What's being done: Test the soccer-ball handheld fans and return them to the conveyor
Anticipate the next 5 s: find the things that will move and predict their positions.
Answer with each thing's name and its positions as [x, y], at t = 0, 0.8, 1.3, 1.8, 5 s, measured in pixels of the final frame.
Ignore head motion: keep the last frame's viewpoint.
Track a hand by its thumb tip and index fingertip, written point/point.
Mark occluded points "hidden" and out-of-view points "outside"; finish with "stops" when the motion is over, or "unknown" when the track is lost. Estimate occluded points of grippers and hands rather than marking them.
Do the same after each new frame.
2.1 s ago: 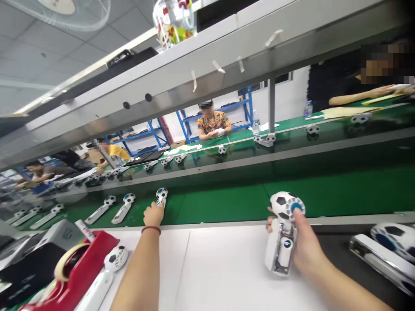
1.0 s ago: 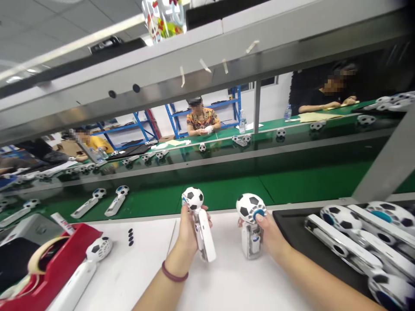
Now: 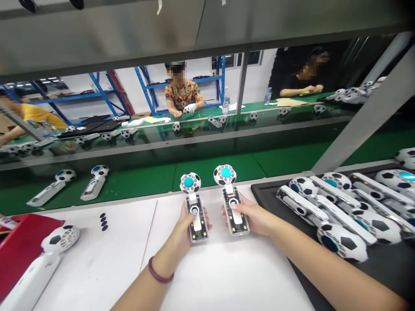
soccer-ball handheld fan: [231, 200] [231, 183] [230, 186] [230, 187] [252, 142]
soccer-ball handheld fan: [194, 206] [196, 206] [196, 206] [197, 206] [200, 160]
left hand: [198, 210]/[197, 203] [203, 216]/[198, 200] [203, 216]/[197, 199] [203, 217]/[197, 199] [205, 161]/[204, 156]
right hand: [228, 205]/[226, 198] [232, 203]/[231, 190] [231, 205]/[230, 192] [230, 206]/[228, 192] [245, 152]/[245, 147]

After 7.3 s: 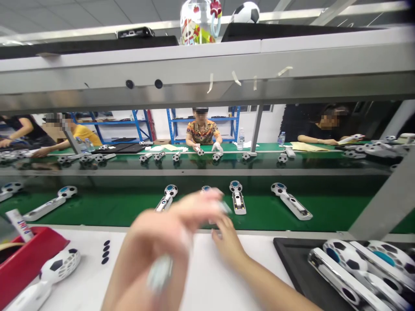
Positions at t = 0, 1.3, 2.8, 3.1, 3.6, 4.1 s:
soccer-ball handheld fan: [207, 194] [274, 257] [255, 243] [255, 243] [254, 244] [252, 246]
soccer-ball handheld fan: [167, 198] [200, 249] [216, 254] stops
left hand: [175, 225]/[185, 201] [187, 212]/[212, 236] [228, 269]/[221, 249] [229, 268]/[220, 247] [227, 266]/[218, 248] [229, 268]/[217, 243]
right hand: [216, 231]/[209, 219] [269, 238]/[253, 224] [248, 260]/[245, 235] [248, 259]/[246, 238] [248, 261]/[245, 237] [250, 272]/[244, 235]

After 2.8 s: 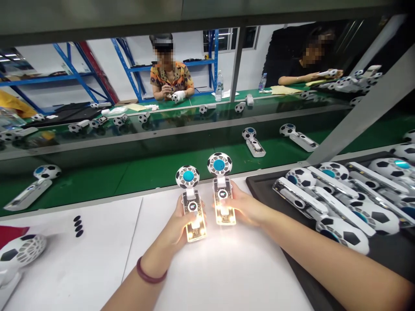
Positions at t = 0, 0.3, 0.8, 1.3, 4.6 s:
soccer-ball handheld fan: [222, 188] [222, 189] [221, 190] [219, 191] [239, 129]
right hand: [219, 202]/[219, 182] [220, 201]/[219, 184] [219, 204]/[219, 183] [222, 210]/[218, 182] [222, 138]/[230, 123]

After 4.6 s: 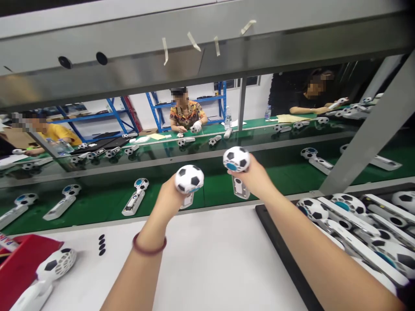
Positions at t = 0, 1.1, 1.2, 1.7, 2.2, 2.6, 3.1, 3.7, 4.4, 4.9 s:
soccer-ball handheld fan: [135, 196] [165, 192] [167, 192] [202, 212] [202, 222] stops
right hand: [230, 171]/[236, 157] [203, 203]/[198, 195] [204, 203]/[200, 191] [207, 207]/[199, 194] [209, 207]/[197, 199] stops

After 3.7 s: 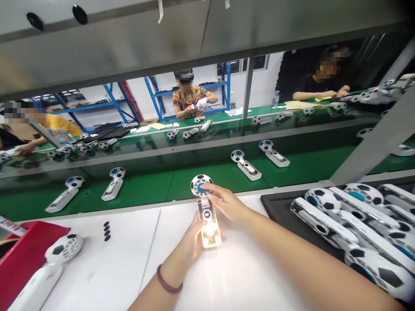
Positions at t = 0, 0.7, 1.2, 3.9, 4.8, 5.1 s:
soccer-ball handheld fan: [206, 211] [206, 211] [206, 211] [238, 167] [239, 161] [243, 162]
soccer-ball handheld fan: [113, 184] [113, 184] [113, 184] [113, 184] [175, 169] [174, 170]
left hand: [209, 219]/[210, 207] [210, 221]/[209, 209] [211, 224]/[210, 210] [204, 211]/[219, 221] [189, 181]/[178, 171] [174, 182]/[164, 181]
right hand: [210, 196]/[200, 188] [209, 197]/[199, 187] [209, 196]/[199, 187] [236, 169]/[249, 159] [238, 174]/[236, 170] [238, 174]/[236, 172]

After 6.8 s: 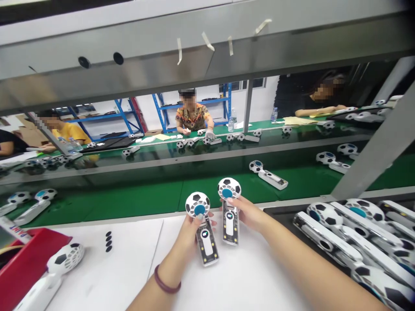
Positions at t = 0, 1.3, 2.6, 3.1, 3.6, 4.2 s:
soccer-ball handheld fan: [230, 210] [220, 202] [218, 205] [218, 206] [219, 205] [220, 203]
soccer-ball handheld fan: [203, 228] [186, 207] [194, 212] stops
left hand: [203, 213]/[205, 212] [189, 208]/[190, 208] [203, 222]/[201, 209] [203, 222]/[200, 208] [205, 223]/[200, 208] [205, 227]/[201, 208]
right hand: [226, 199]/[223, 197] [218, 205]/[219, 202] [218, 216]/[216, 201] stops

